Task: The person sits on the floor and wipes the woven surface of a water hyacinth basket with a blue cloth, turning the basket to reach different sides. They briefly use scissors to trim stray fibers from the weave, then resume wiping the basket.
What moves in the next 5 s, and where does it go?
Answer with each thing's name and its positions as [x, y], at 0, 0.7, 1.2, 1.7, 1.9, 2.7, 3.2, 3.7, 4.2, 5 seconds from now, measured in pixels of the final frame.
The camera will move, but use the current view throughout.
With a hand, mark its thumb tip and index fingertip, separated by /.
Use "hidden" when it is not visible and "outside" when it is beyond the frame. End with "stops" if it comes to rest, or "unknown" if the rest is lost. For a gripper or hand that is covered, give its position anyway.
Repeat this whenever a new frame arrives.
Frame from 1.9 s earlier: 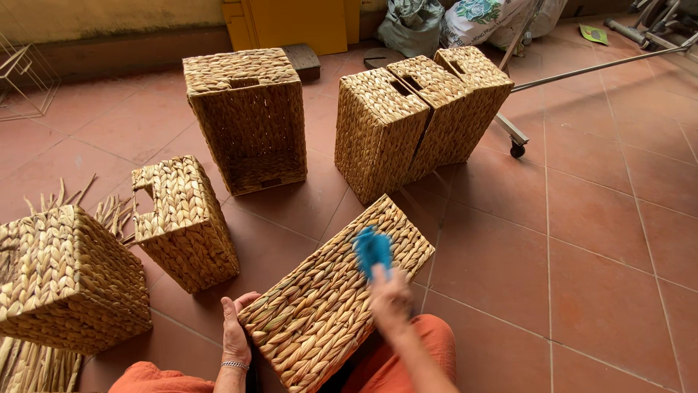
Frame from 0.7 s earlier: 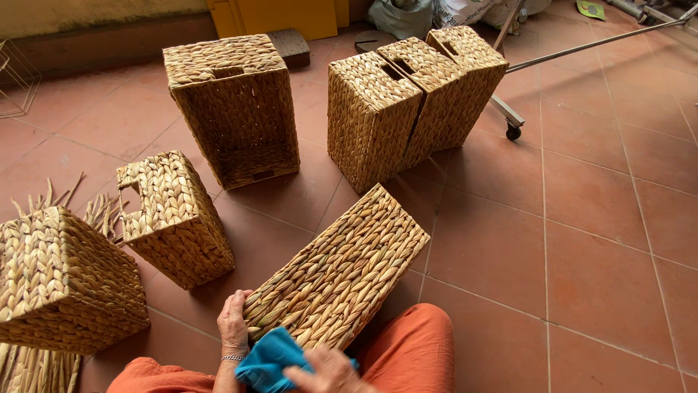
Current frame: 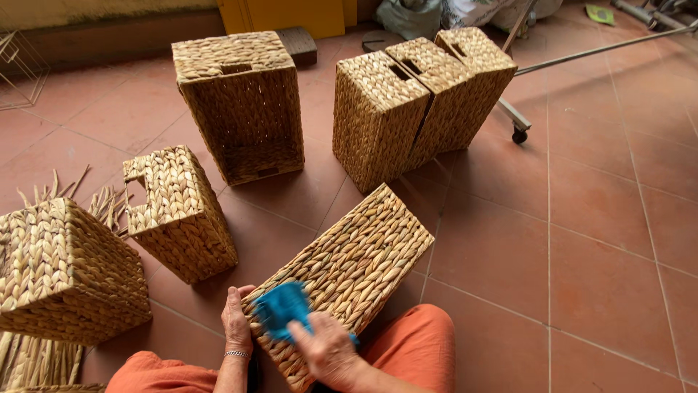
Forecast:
rectangular woven water hyacinth basket: [338, 279] [338, 284] [341, 283] [341, 280] [339, 284] [334, 286] [349, 269] [354, 257] [350, 260] [343, 265]
blue cloth: [284, 311] [345, 244] [385, 241] [264, 321] [309, 253] [436, 241] [461, 244] [449, 282] [352, 301] [297, 281]
left hand: [230, 282]/[254, 283] [234, 282]/[255, 283] [241, 282]/[258, 284] [225, 284]/[253, 284] [234, 285]/[255, 285] [316, 251]/[308, 256] [316, 239]/[312, 245] [295, 224]/[296, 242] [320, 238]/[319, 250] [268, 259]/[271, 242]
right hand: [309, 330]/[302, 319] [347, 268]/[348, 267] [391, 263]/[392, 250] [292, 342]/[281, 331] [325, 263]/[320, 262] [433, 229]/[433, 225] [462, 245]/[463, 235] [444, 297]/[453, 287] [366, 339]/[373, 312] [329, 304]/[319, 291]

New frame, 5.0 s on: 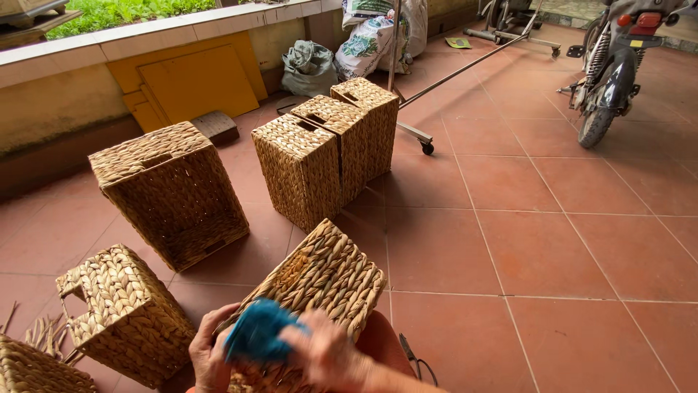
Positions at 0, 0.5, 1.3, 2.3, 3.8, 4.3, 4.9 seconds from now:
rectangular woven water hyacinth basket: [309, 306] [306, 304] [298, 323] [295, 326] [283, 316] stops
blue cloth: [264, 333] [246, 324] outside [285, 306] [227, 379] [301, 272] [319, 233]
left hand: [233, 326]/[233, 308] [224, 324]/[236, 326] [210, 339]/[219, 352] [207, 340]/[215, 352] [188, 336]/[201, 339] [193, 329]/[205, 332] [199, 329]/[212, 337]
right hand: [302, 344]/[288, 334] [277, 346]/[270, 340] outside [317, 316]/[306, 315] outside/[260, 386] [308, 302]/[311, 297] [325, 254]/[330, 239]

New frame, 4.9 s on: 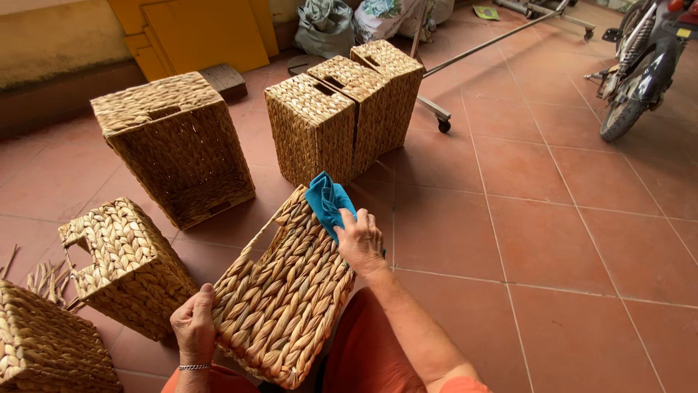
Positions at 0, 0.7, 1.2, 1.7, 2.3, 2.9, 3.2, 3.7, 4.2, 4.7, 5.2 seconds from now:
rectangular woven water hyacinth basket: [284, 286] [277, 289] [280, 276] [277, 287] [274, 286] [259, 279] [263, 280] [308, 263] [301, 264] [293, 289] [286, 285]
blue cloth: [329, 204] [314, 197] [230, 345] [320, 226] [350, 208] [354, 252] [354, 264] [385, 283] [322, 304] [263, 306] [359, 213]
left hand: [203, 288]/[215, 297] [192, 290]/[209, 305] [182, 295]/[201, 304] [188, 287]/[202, 288] [185, 291]/[197, 291] [238, 209]/[236, 237] [260, 204]/[254, 223] [251, 224]/[256, 239] [223, 255]/[228, 250] [204, 312]/[187, 312] [254, 347]/[219, 349]
right hand: [334, 225]/[340, 211] [322, 215]/[325, 200] [266, 364]/[256, 356] [327, 255]/[330, 252] [355, 230]/[361, 213] [352, 248]/[348, 243] [357, 257]/[348, 252] [388, 295]/[400, 278] [328, 330]/[332, 307] [286, 342]/[279, 313] [358, 227]/[359, 212]

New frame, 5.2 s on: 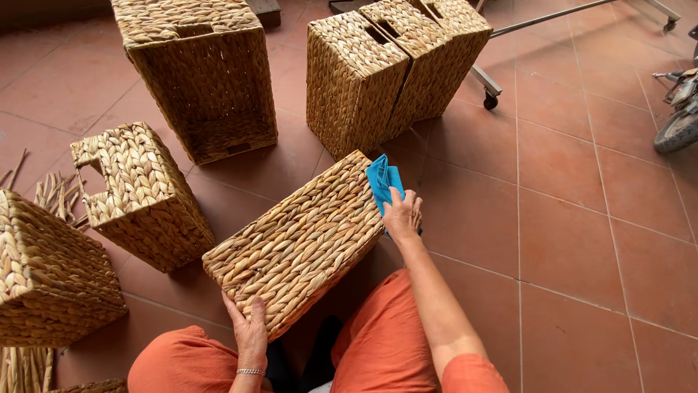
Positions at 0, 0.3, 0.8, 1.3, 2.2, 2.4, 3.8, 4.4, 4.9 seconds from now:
rectangular woven water hyacinth basket: [297, 242] [308, 231] [302, 243] [309, 242] [300, 242] [297, 240] [294, 238] [285, 244] [292, 240]
blue cloth: [385, 183] [252, 262] [395, 177] [264, 255] [314, 231] [403, 189] [345, 196] [403, 215] [400, 206]
left hand: [259, 297]/[224, 291] [252, 281]/[219, 269] [254, 294]/[222, 281] [230, 299]/[217, 283] [223, 290]/[211, 280] [223, 289]/[211, 277] [220, 285]/[210, 273] [196, 314]/[214, 314] [200, 293]/[207, 293]
right hand: [381, 198]/[386, 183] [278, 281]/[264, 268] [390, 196]/[400, 182] [298, 265]/[282, 259] [341, 247]/[330, 241] [400, 206]/[403, 195] [360, 210]/[350, 200] [399, 205]/[406, 197] [402, 195]/[399, 190]

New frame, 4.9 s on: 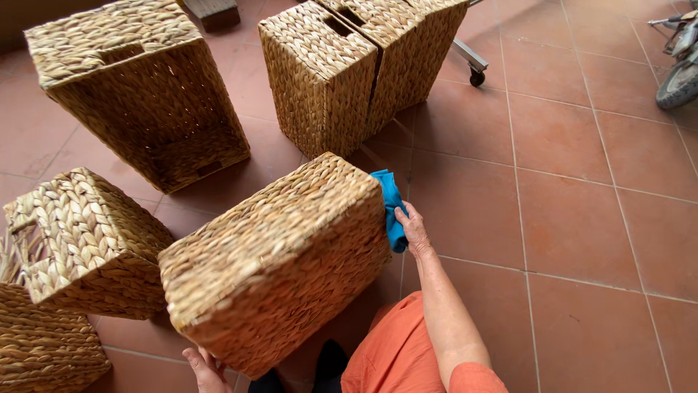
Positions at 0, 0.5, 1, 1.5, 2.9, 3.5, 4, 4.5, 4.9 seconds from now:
rectangular woven water hyacinth basket: [278, 264] [294, 267] [322, 276] [327, 271] stops
blue cloth: [390, 210] [406, 196] [403, 199] [262, 311] [279, 265] [379, 203] [244, 335] [333, 295] [326, 299]
left hand: [188, 335]/[198, 328] [229, 310]/[206, 304] [267, 301]/[237, 296] [233, 336]/[208, 316] [182, 298]/[186, 291] [183, 300]/[188, 292] [192, 288]/[197, 281] [194, 285]/[199, 277] [190, 292]/[194, 284]
right hand: [391, 199]/[388, 192] [407, 197]/[405, 187] [398, 203]/[405, 192] [285, 337]/[271, 331] [313, 275]/[309, 271] [394, 196]/[407, 202] [290, 320]/[277, 311] [333, 280]/[333, 274] [346, 286]/[342, 274]

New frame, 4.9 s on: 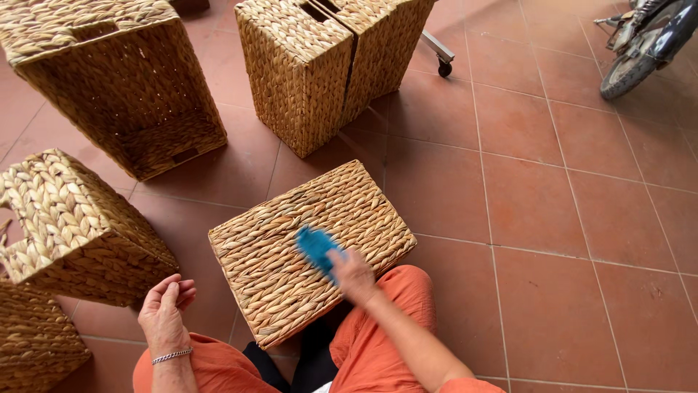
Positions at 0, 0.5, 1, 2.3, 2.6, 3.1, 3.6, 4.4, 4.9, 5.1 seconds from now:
rectangular woven water hyacinth basket: [312, 250] [312, 250] [302, 243] [287, 234] [288, 235] [273, 247] stops
blue cloth: [320, 250] [281, 269] [330, 227] [330, 227] [330, 227] [330, 227] [330, 227] [330, 227] [330, 227] [288, 194]
dark metal scissors: hidden hidden hidden hidden hidden [433, 300] [381, 233] [338, 220] [358, 214] [382, 209]
left hand: [173, 276]/[177, 269] [198, 274]/[198, 266] [291, 331]/[259, 287] [311, 301]/[315, 254] [292, 278]/[317, 251] [272, 306]/[293, 276] [327, 206]/[326, 201] [323, 206]/[326, 206] [299, 184]/[300, 186] [240, 197]/[232, 183]
right hand: [329, 265]/[325, 253] [269, 305]/[266, 279] [381, 249]/[384, 240] [372, 322]/[382, 310] [369, 321]/[383, 306] [415, 283]/[437, 284] [371, 245]/[383, 216] [335, 237]/[337, 204] [343, 216]/[353, 200] [365, 210]/[381, 195]

